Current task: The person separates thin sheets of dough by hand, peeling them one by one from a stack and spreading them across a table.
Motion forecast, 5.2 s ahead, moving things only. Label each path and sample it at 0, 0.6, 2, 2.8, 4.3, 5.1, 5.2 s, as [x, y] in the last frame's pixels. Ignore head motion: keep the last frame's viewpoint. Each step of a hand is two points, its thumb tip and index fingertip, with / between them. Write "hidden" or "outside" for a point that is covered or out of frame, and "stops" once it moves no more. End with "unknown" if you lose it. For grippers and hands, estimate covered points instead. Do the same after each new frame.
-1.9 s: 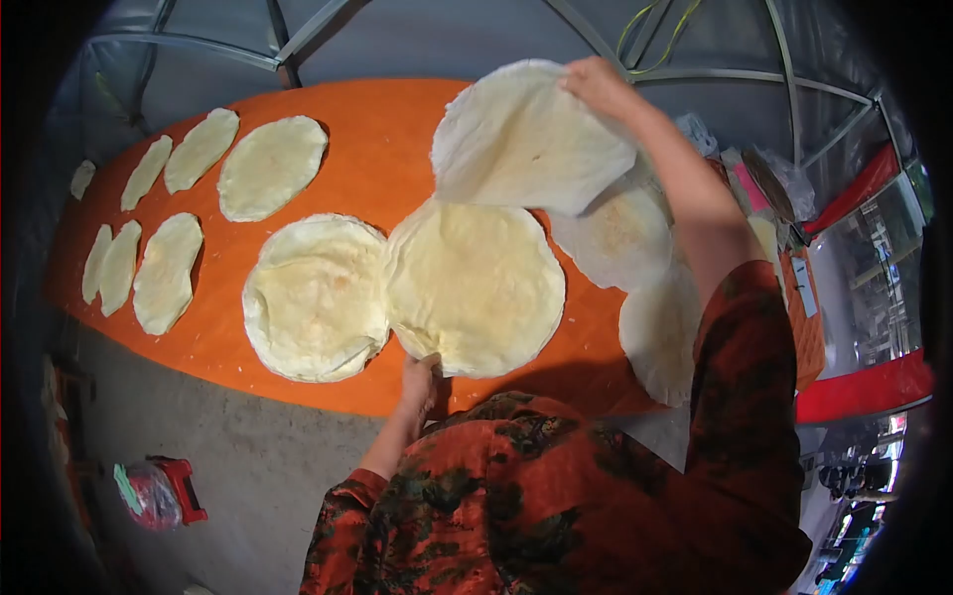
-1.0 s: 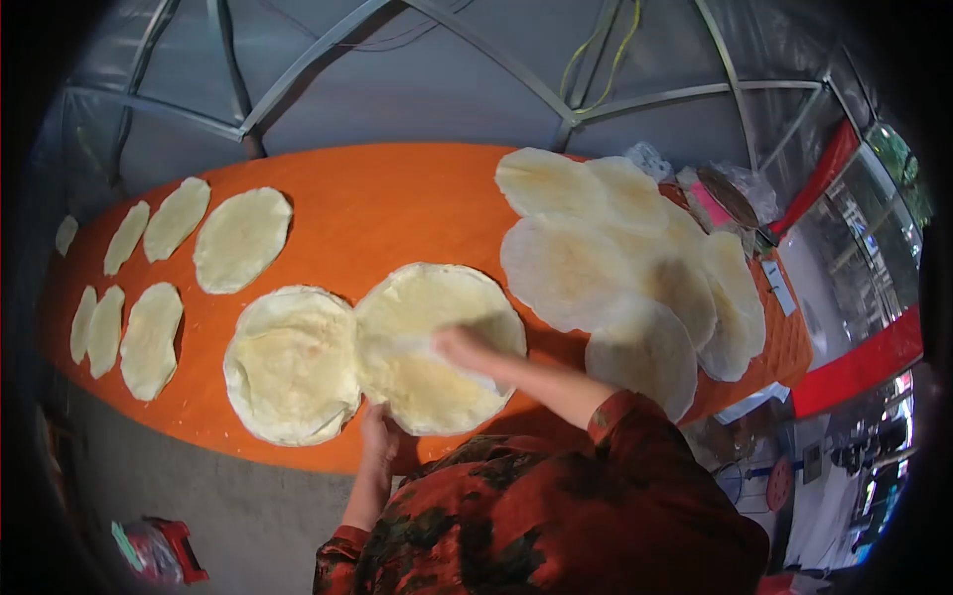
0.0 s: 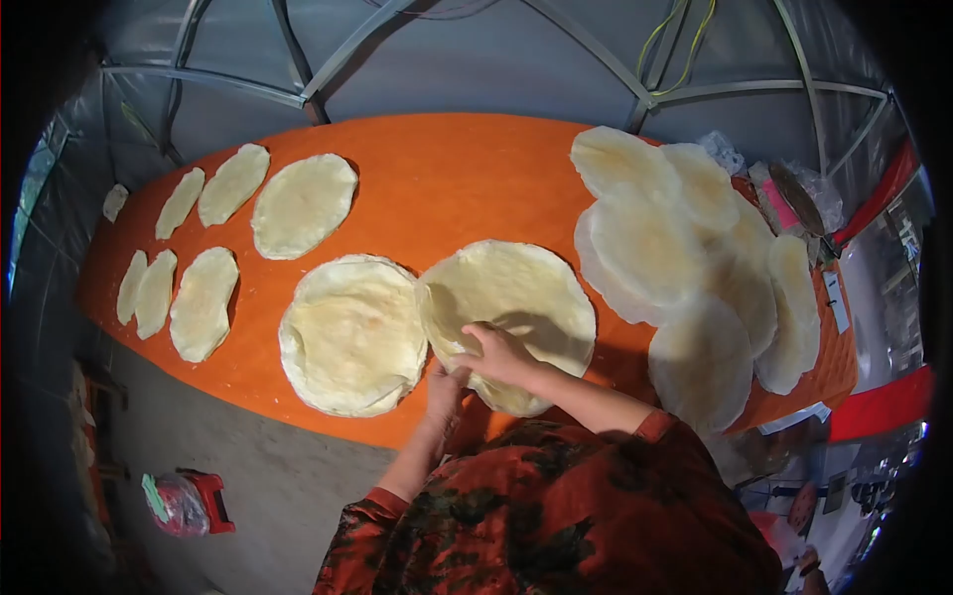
thin round dough sheet: hidden hidden hidden [646, 301] [601, 289] [543, 122] [551, 136]
thin stack of dough sheets: [506, 320] [530, 295] [505, 344] [452, 347] [461, 348] [465, 340] [462, 338]
left hand: [470, 363]/[465, 350] [446, 354]/[471, 350] [450, 360]/[458, 351] [387, 350]/[398, 347] [396, 360]/[401, 352] [387, 358]/[396, 349] [384, 361]/[395, 352]
right hand: [458, 359]/[471, 332] [517, 269]/[509, 268] [456, 369]/[465, 353] [644, 235]/[646, 243] [636, 270]/[640, 271] [603, 131]/[607, 130] [590, 172]/[597, 168]

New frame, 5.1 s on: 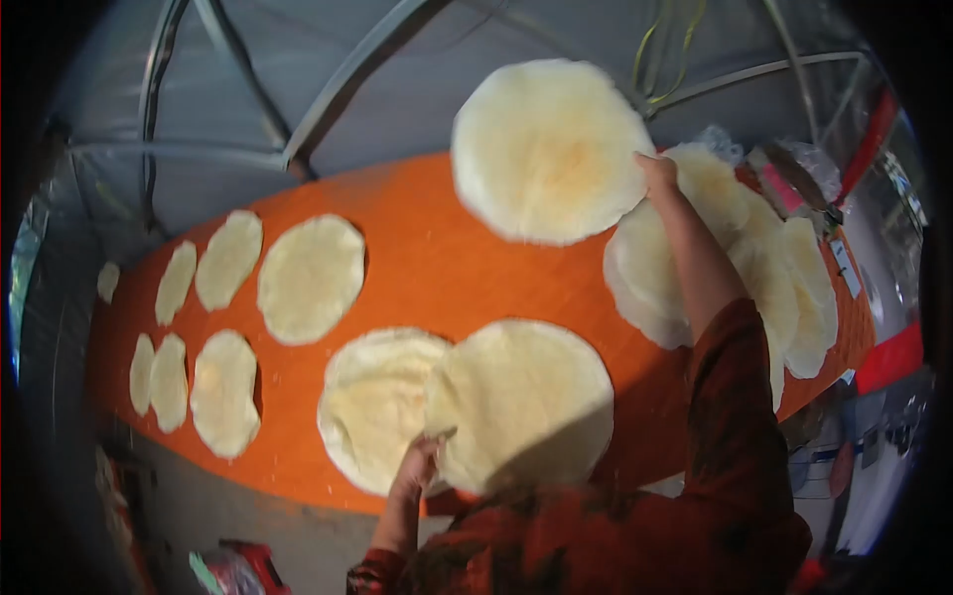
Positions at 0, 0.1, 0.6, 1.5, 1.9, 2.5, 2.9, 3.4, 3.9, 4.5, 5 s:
thin round dough sheet: [551, 152] [561, 164] [558, 185] stops
thin round dough sheet: hidden hidden hidden hidden hidden [576, 322] [522, 321] [580, 227] [597, 258] stops
thin stack of dough sheets: [520, 406] [516, 407] [512, 413] [484, 432] [499, 432] [508, 442] [512, 446] [521, 448] [525, 434] [497, 437] [500, 444]
left hand: [445, 440]/[451, 427] [443, 444]/[451, 431] [459, 438]/[465, 429] [452, 478]/[447, 441] [459, 467]/[453, 441] [445, 462]/[440, 449] [458, 479]/[456, 459] [464, 494]/[466, 467] [477, 472]/[476, 461] [443, 471]/[443, 460] [454, 473]/[454, 462]
right hand: [625, 162]/[627, 159] [617, 207]/[622, 201] [484, 448]/[492, 422] [497, 450]/[496, 442] [473, 465]/[477, 459] [615, 336]/[612, 332] [513, 380]/[505, 375] [670, 262]/[682, 258] [487, 471]/[497, 448] [628, 296]/[639, 295] [479, 468]/[481, 465]

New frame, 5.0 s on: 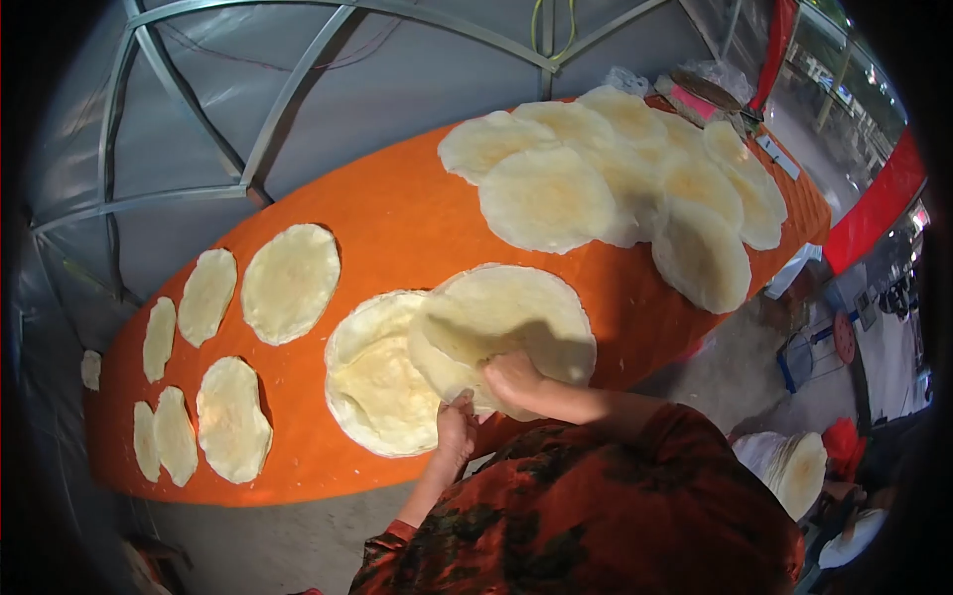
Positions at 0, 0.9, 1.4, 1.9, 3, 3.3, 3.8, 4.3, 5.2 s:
thin stack of dough sheets: [502, 339] [498, 296] [598, 258] [613, 255] stops
thick stack of dough sheets: [384, 375] [384, 375] [384, 375] [384, 375] [371, 378] [374, 382] [362, 384] [357, 378] [320, 380]
wrinkled bundle of dough sheets: hidden hidden hidden hidden [354, 379] [357, 379] [301, 250] [342, 377] [323, 175]
left hand: [469, 390]/[467, 382] [411, 354]/[430, 339] [379, 463]/[375, 461] [378, 456]/[386, 456] [285, 413]/[301, 397] [331, 435]/[331, 426] [308, 434]/[325, 421] [325, 429]/[324, 417] [321, 437]/[309, 431]
right hand: [491, 378]/[492, 376] [544, 252]/[547, 245] [663, 277]/[660, 277] [684, 260]/[686, 259] [370, 428]/[370, 428] [367, 363]/[370, 364] [325, 312]/[331, 314] [345, 428]/[353, 427] [356, 219]/[359, 217]

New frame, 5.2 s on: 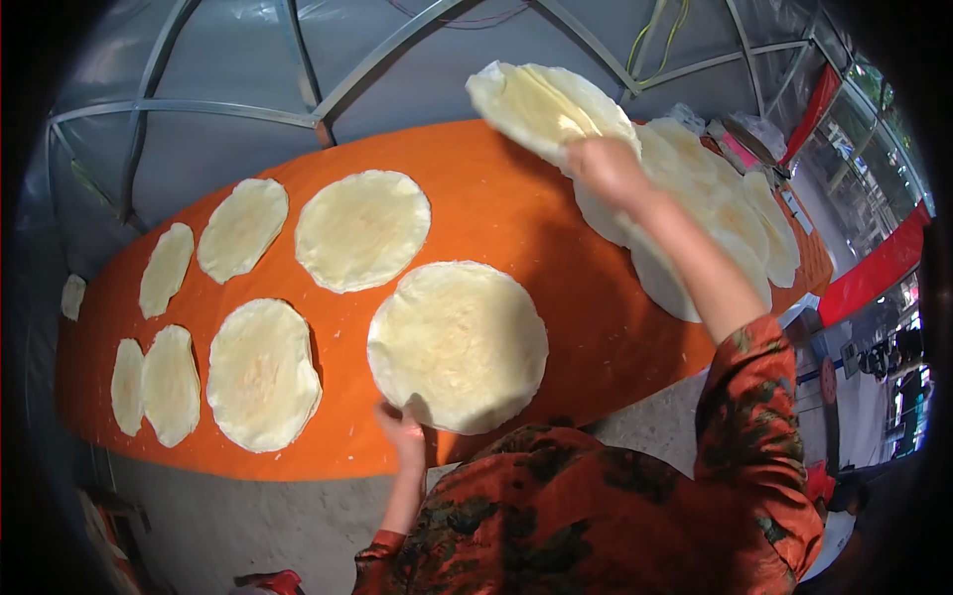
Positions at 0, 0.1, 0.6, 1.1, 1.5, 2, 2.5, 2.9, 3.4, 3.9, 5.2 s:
wrinkled bundle of dough sheets: [551, 116] [545, 164] [532, 327] stops
left hand: [406, 402]/[389, 394] [405, 401]/[385, 394] [467, 361]/[457, 364] [462, 367]/[458, 366] [460, 368]/[453, 365] [501, 326]/[488, 296] [502, 326]/[482, 297] unknown
right hand: [578, 169]/[575, 169] [564, 245]/[559, 242] [522, 382]/[521, 372] [550, 275]/[552, 266] [564, 269]/[567, 260] [508, 295]/[504, 266] [531, 274]/[533, 250] [509, 288]/[502, 262] [559, 290]/[557, 265] [550, 335]/[551, 305] [519, 380]/[511, 367]

